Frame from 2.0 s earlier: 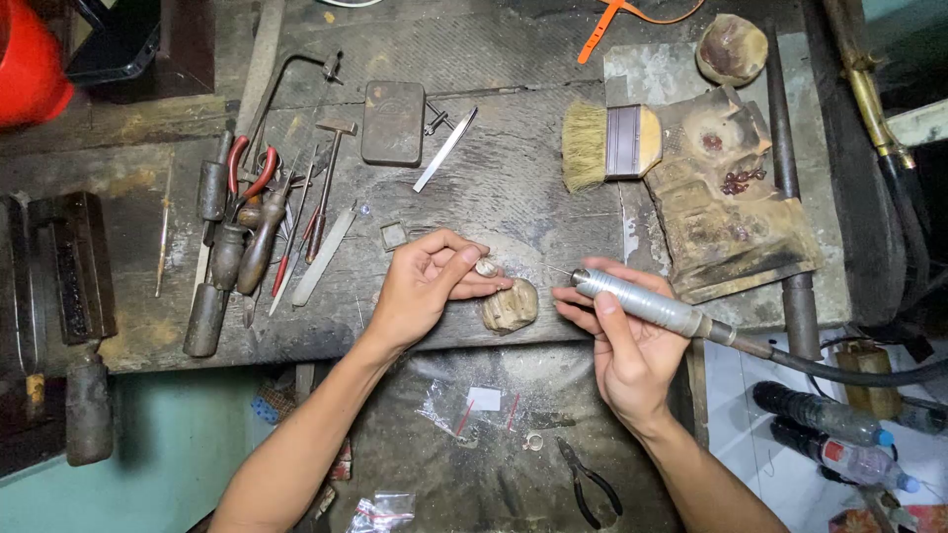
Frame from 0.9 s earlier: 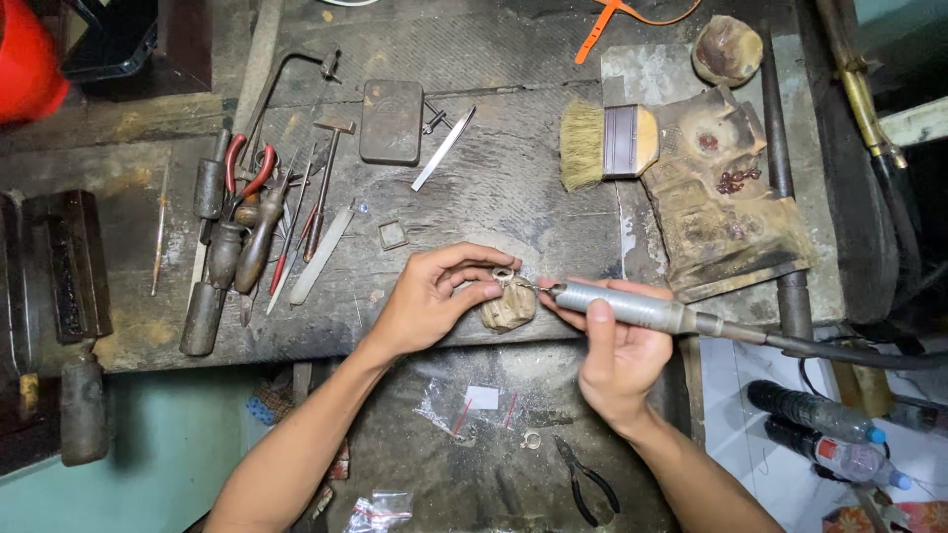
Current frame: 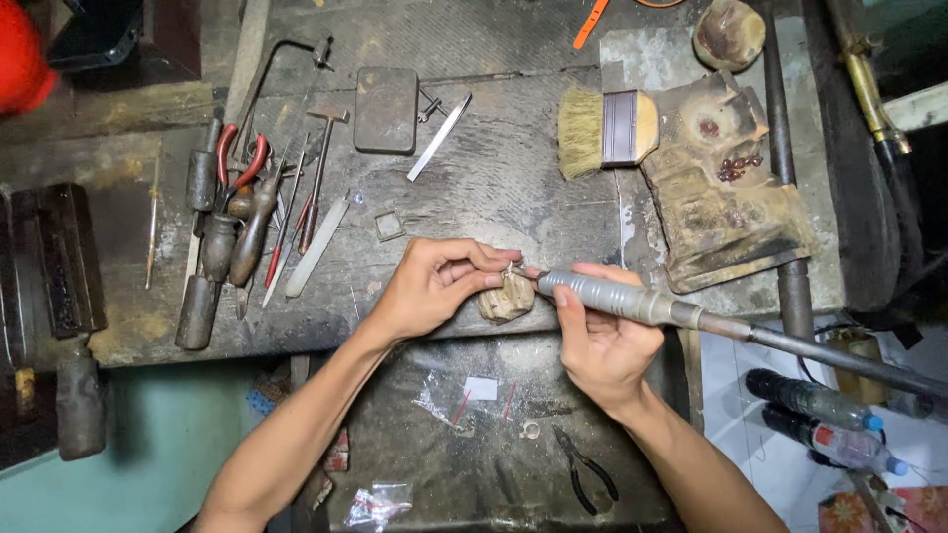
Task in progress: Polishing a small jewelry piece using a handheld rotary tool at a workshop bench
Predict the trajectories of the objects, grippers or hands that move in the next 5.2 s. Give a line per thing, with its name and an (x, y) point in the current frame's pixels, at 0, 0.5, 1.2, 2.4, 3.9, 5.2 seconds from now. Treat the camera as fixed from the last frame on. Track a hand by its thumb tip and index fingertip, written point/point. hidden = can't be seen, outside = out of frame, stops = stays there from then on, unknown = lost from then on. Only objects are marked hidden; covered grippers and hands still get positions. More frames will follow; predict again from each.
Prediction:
silver rotary tool handpiece with flexible shaft: (607, 296) (609, 297) (610, 303) (627, 314) (631, 306) (629, 300)
left hand: (502, 281)/(504, 272) (502, 282)/(504, 273) (503, 281)/(505, 272) (497, 279)/(496, 251) (494, 275)/(497, 246) (492, 273)/(506, 238)
right hand: (554, 288)/(578, 274) (556, 286)/(575, 272) (569, 290)/(589, 277) (587, 295)/(601, 282) (596, 291)/(612, 276) (599, 289)/(620, 279)

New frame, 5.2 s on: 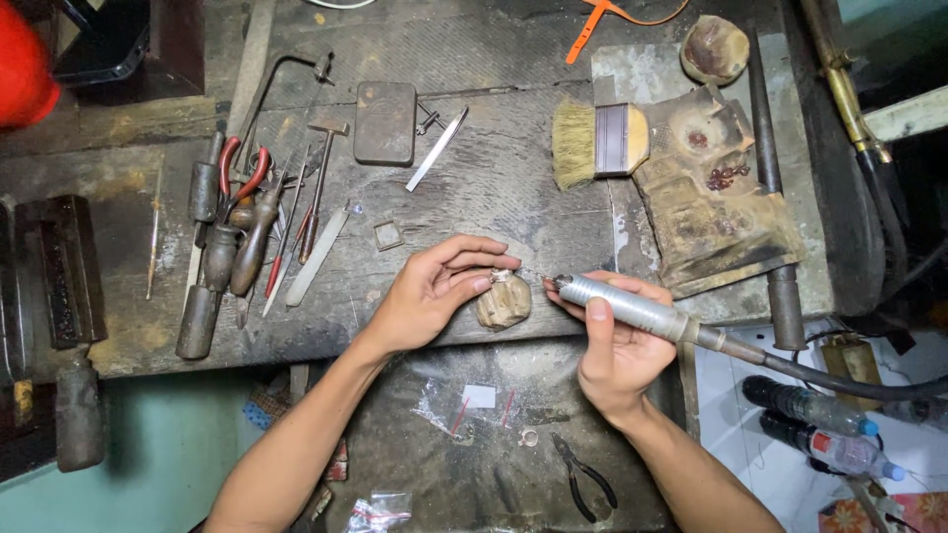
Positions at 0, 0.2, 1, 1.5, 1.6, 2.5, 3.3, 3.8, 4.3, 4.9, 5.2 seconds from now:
left hand: (490, 281)/(504, 247) (490, 281)/(504, 246) (492, 274)/(505, 268) (491, 265)/(501, 273) (499, 283)/(501, 275) (487, 257)/(506, 256) (495, 256)/(516, 254) (496, 254)/(515, 254) (495, 256)/(514, 257) (490, 256)/(509, 252) (495, 273)/(502, 268)

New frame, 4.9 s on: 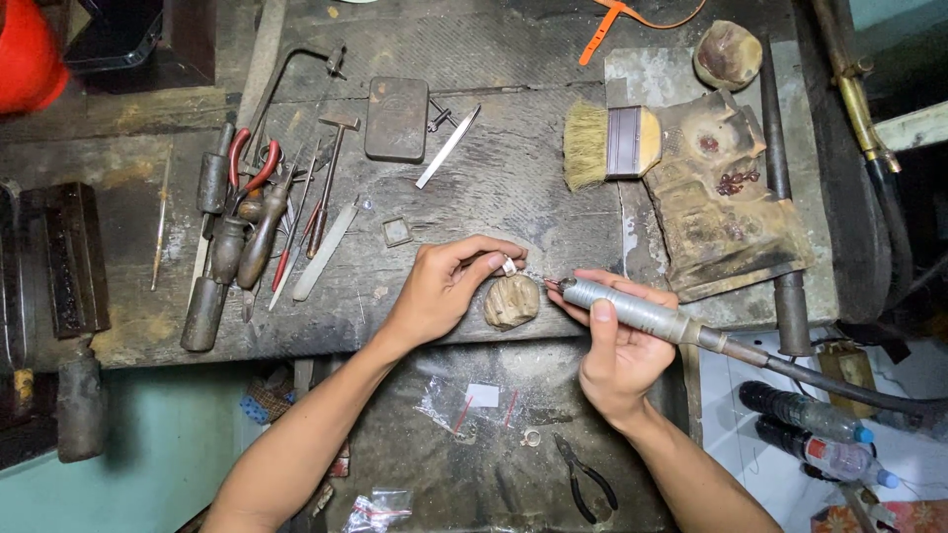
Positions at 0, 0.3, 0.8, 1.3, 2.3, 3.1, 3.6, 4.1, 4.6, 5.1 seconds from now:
left hand: (501, 254)/(519, 251) (505, 272)/(512, 267) (505, 287)/(512, 276) (506, 286)/(511, 277) (511, 294)/(509, 286) (511, 294)/(509, 288) (510, 292)/(508, 284) (503, 282)/(513, 272) stops
right hand: (603, 297)/(622, 288) (591, 301)/(610, 292) (590, 301)/(611, 299) (590, 299)/(613, 294) (583, 302)/(615, 303) (562, 293)/(588, 284) (577, 296)/(604, 291) stops

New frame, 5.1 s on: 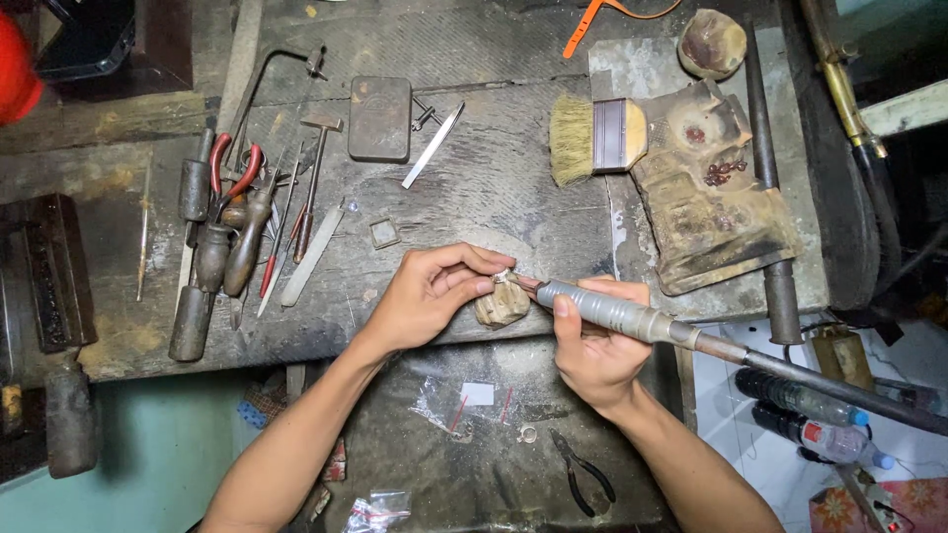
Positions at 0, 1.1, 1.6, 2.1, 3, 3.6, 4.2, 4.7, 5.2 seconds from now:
right hand: (566, 296)/(594, 294) (565, 293)/(594, 293) (564, 293)/(593, 293) (561, 294)/(590, 294) (561, 297)/(592, 297) (552, 296)/(586, 291) (545, 297)/(572, 290) (538, 298)/(563, 290) (536, 297)/(561, 287)

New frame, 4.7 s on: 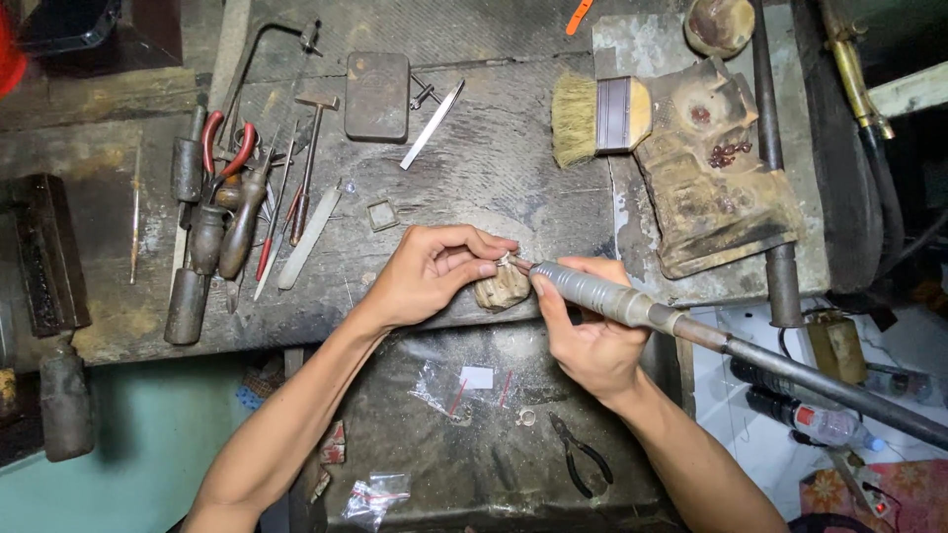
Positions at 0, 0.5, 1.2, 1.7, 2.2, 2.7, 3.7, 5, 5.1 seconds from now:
silver rotary tool handpiece with flexible shaft: (592, 292) (591, 291) (645, 289) (653, 277) (638, 278) (602, 295) (590, 284) (596, 291) (596, 291)
right hand: (538, 279)/(564, 271) (536, 278)/(561, 268) (605, 276)/(623, 259) (622, 277)/(659, 248) (621, 274)/(647, 251) (572, 284)/(592, 274) (543, 269)/(572, 262) (556, 273)/(588, 266) (555, 273)/(588, 268)

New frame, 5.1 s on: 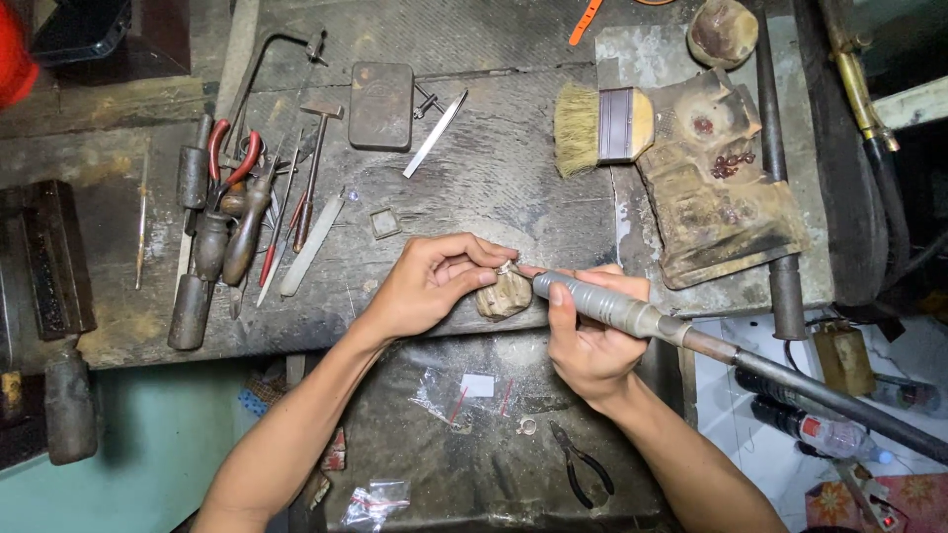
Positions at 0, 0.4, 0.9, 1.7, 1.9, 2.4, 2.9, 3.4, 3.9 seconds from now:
right hand: (556, 284)/(589, 280) (542, 284)/(573, 275) (542, 286)/(571, 275) (539, 287)/(562, 280) (541, 286)/(560, 283) (549, 289)/(574, 286) (547, 289)/(572, 283) (536, 289)/(557, 280) (533, 290)/(555, 283)

